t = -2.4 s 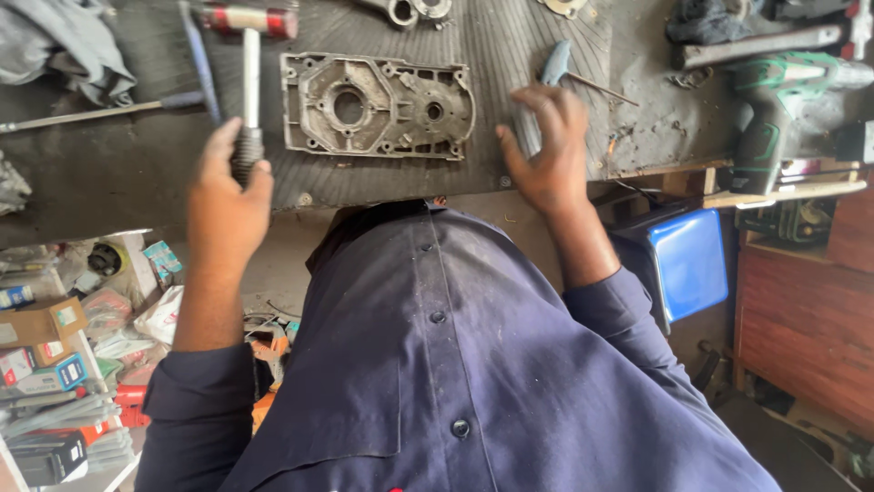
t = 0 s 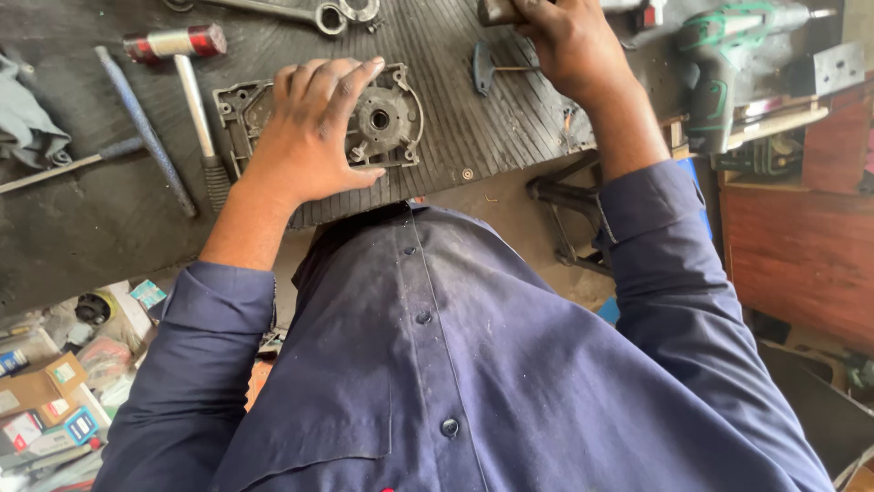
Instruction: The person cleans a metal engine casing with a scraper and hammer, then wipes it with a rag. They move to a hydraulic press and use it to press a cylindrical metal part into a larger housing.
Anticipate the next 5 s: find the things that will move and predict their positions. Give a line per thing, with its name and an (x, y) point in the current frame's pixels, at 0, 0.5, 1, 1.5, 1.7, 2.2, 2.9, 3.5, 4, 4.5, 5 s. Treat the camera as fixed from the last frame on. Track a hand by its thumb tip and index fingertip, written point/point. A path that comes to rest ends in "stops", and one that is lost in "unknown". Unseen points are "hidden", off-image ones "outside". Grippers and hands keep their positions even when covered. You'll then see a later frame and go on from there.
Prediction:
red-headed mallet with black grip: (197, 109) (197, 109) (197, 109) (197, 109) (197, 109) (174, 118) (236, 126) (201, 123) (258, 131) (267, 150) (223, 169)
steel hammer with brown handle: (580, 7) (522, 31) (517, 39) stops
blue T-handle hex key: (489, 68) (489, 68) (486, 90) (480, 95) (525, 84) (369, 43) (360, 69) (341, 69) (348, 75) (352, 91) (341, 76)
left hand: (376, 174)/(377, 61) (375, 169)/(366, 57) (388, 157)/(362, 33) (303, 111)/(254, 54) (225, 155)/(168, 121) (220, 170)/(190, 159) (270, 185)/(244, 165) (244, 198)/(231, 185) (269, 194)/(252, 187) (262, 214)/(241, 199) (250, 209)/(235, 201)
right hand: (526, 27)/(511, 5) (482, 62)/(452, 31) (476, 96)/(487, 66) (504, 108)/(510, 94) (528, 104)/(530, 95) (399, 45)/(396, 18) (376, 74)/(355, 53) (387, 83)/(361, 74) (381, 76)/(355, 74) (375, 86)/(349, 80) (381, 90)/(347, 79)

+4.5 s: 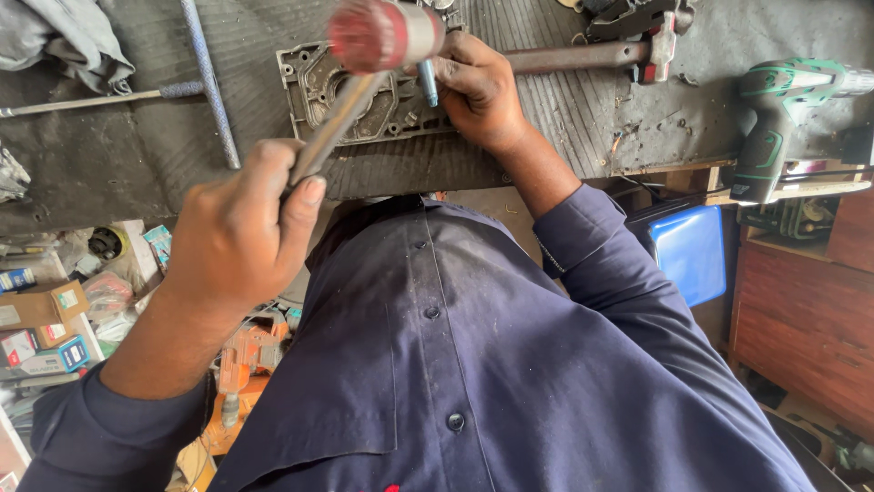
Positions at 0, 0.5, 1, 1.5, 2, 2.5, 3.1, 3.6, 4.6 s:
metal engine casing: (380, 93) (380, 93) (380, 93) (380, 93) (324, 124) (301, 73) (309, 53) stops
red-headed mallet with black grip: (339, 120) (289, 131) (242, 85) (166, 104) (153, 118) stops
blue T-handle hex key: (429, 79) (419, 70) (531, 13) (518, 58) (453, 125) (418, 167) (386, 151) stops
small ball bearing: hidden hidden hidden hidden (439, 94) (439, 94) (439, 94) (418, 103) (433, 93)
left hand: (317, 181)/(300, 163) (309, 174)/(295, 164) (258, 149)/(246, 147) (196, 163)/(163, 133) (298, 180)/(323, 40) (240, 53)/outside (8, 92)/outside outside (71, 107)/(60, 65)
right hand: (435, 78)/(414, 68) (440, 84)/(413, 66) (490, 39)/(482, 20) (484, 103)/(495, 86) (399, 176)/(417, 146) (385, 203)/(399, 182) (395, 112)/(416, 66) (372, 115)/(391, 76) outside

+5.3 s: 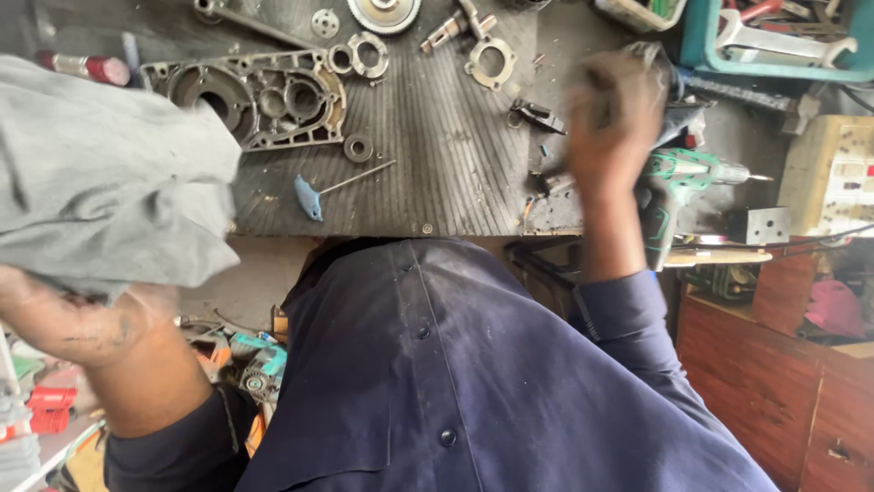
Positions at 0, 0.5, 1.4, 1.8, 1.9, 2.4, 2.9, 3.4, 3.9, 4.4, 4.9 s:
large grey rag: (109, 178) (94, 178) (222, 185) (206, 192) (214, 192) (228, 199) (219, 203) (286, 205) (335, 185) (405, 184) (426, 179)
dark dirty rag: (655, 96) (631, 119) stops
small ball bearing: (358, 148) (350, 149) (272, 194) (245, 200) (239, 201) (204, 208) hidden hidden hidden hidden hidden
left hand: (21, 244)/(21, 180) (65, 204)/(74, 170) (169, 188)/(181, 179) (150, 203)/(153, 196) (143, 190)/(145, 184) (98, 235)/(115, 208) (148, 219)/(134, 200) (227, 218)/(235, 194) (316, 192)/(316, 176) (407, 176)/(404, 163) (431, 207)/(430, 197)
right hand: (575, 98)/(588, 70) (346, 173)/(348, 130) (221, 220)/(232, 175) (168, 253)/(200, 211) (203, 253)/(217, 238) (202, 232)/(225, 195) (170, 241)/(198, 219) (251, 215)/(266, 206) (335, 203)/(355, 196) (430, 198)/(431, 174) (459, 190)/(464, 184)

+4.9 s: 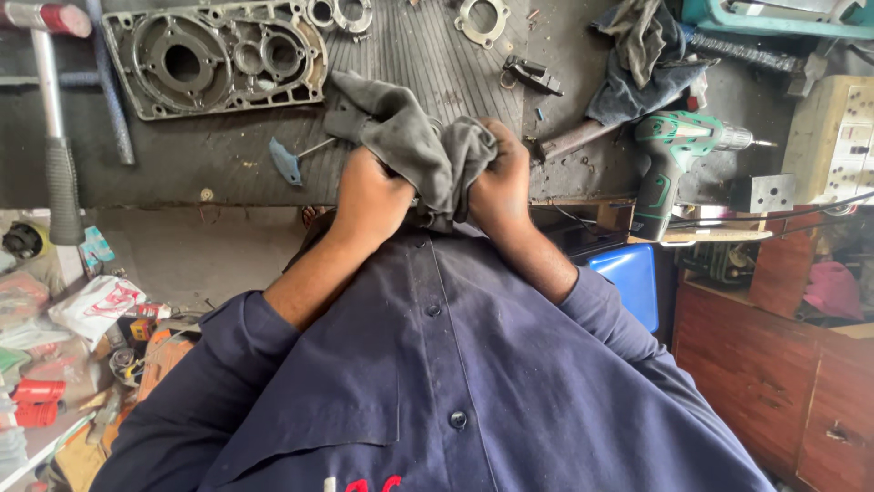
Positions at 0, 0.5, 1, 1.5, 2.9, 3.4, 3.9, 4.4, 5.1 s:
large grey rag: (417, 144) (397, 106) (129, 191) (263, 217) (381, 162) (417, 150) (418, 174) (422, 177) (423, 181)
small ball bearing: hidden (382, 16) (357, 11) hidden (386, 15) stops
notched metal ring: (352, 12) (352, 12) (366, 15) (382, 18) (423, 111) hidden hidden hidden hidden
left hand: (420, 164)/(419, 153) (351, 116)/(344, 86) (115, 163)/(103, 140) (182, 198)/(186, 198) (357, 134)/(366, 133) (425, 145)/(423, 140) (423, 156)/(417, 139) (425, 173)/(413, 169) (417, 149)/(410, 137)
right hand: (450, 144)/(456, 138) (445, 116)/(444, 89) (352, 43)/(356, 11) (351, 41)/(355, 22) (439, 165)/(425, 136) (443, 153)/(452, 115) (462, 145)/(455, 135) (454, 156)/(451, 150) (472, 125)/(461, 129)

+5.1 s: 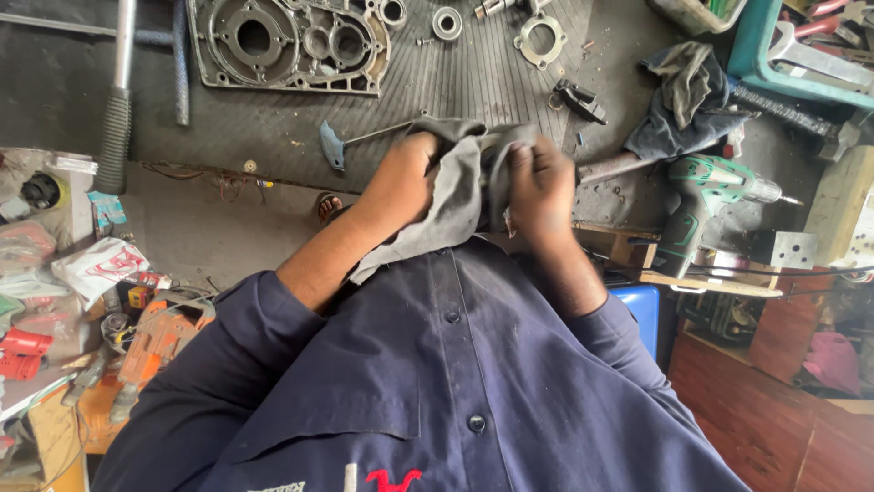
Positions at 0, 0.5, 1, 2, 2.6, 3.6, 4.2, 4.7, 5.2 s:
large grey rag: (457, 189) (479, 134) (485, 139) stops
steel connecting rod: (391, 11) (391, 11) (391, 11) outside outside (330, 187) (162, 212) outside outside
right hand: (517, 141)/(505, 143) (542, 105)/(551, 77) (553, 110)/(583, 109) (306, 136)/(316, 102) (286, 136)/(302, 104) (353, 183)/(365, 173) (174, 190)/(187, 190) outside outside

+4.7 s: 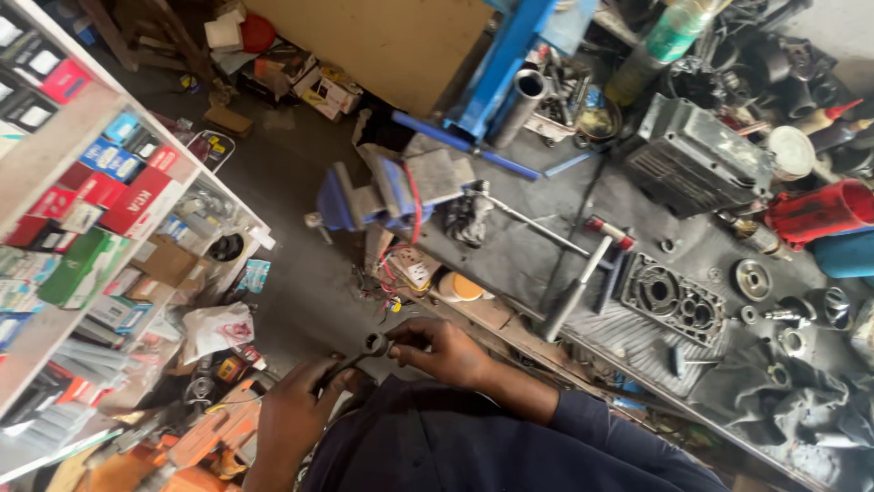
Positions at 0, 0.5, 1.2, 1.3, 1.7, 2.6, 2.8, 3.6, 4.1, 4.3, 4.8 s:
steel connecting rod: (347, 362) (289, 273) (245, 70) (260, 33) outside outside outside outside outside outside outside
steel cylindrical tube: (518, 109) (518, 109) (521, 118) (520, 125) (494, 134) (488, 153) outside outside outside stops
left hand: (350, 375)/(337, 363) (280, 284)/(282, 274) (238, 77)/(252, 92) (252, 37)/(269, 56) outside outside outside outside outside outside outside
right hand: (397, 357)/(391, 340) (379, 250)/(384, 230) (470, 70)/(508, 39) (465, 64)/(503, 43) (456, 53)/(490, 44) (478, 26)/(519, 44) outside outside outside outside outside

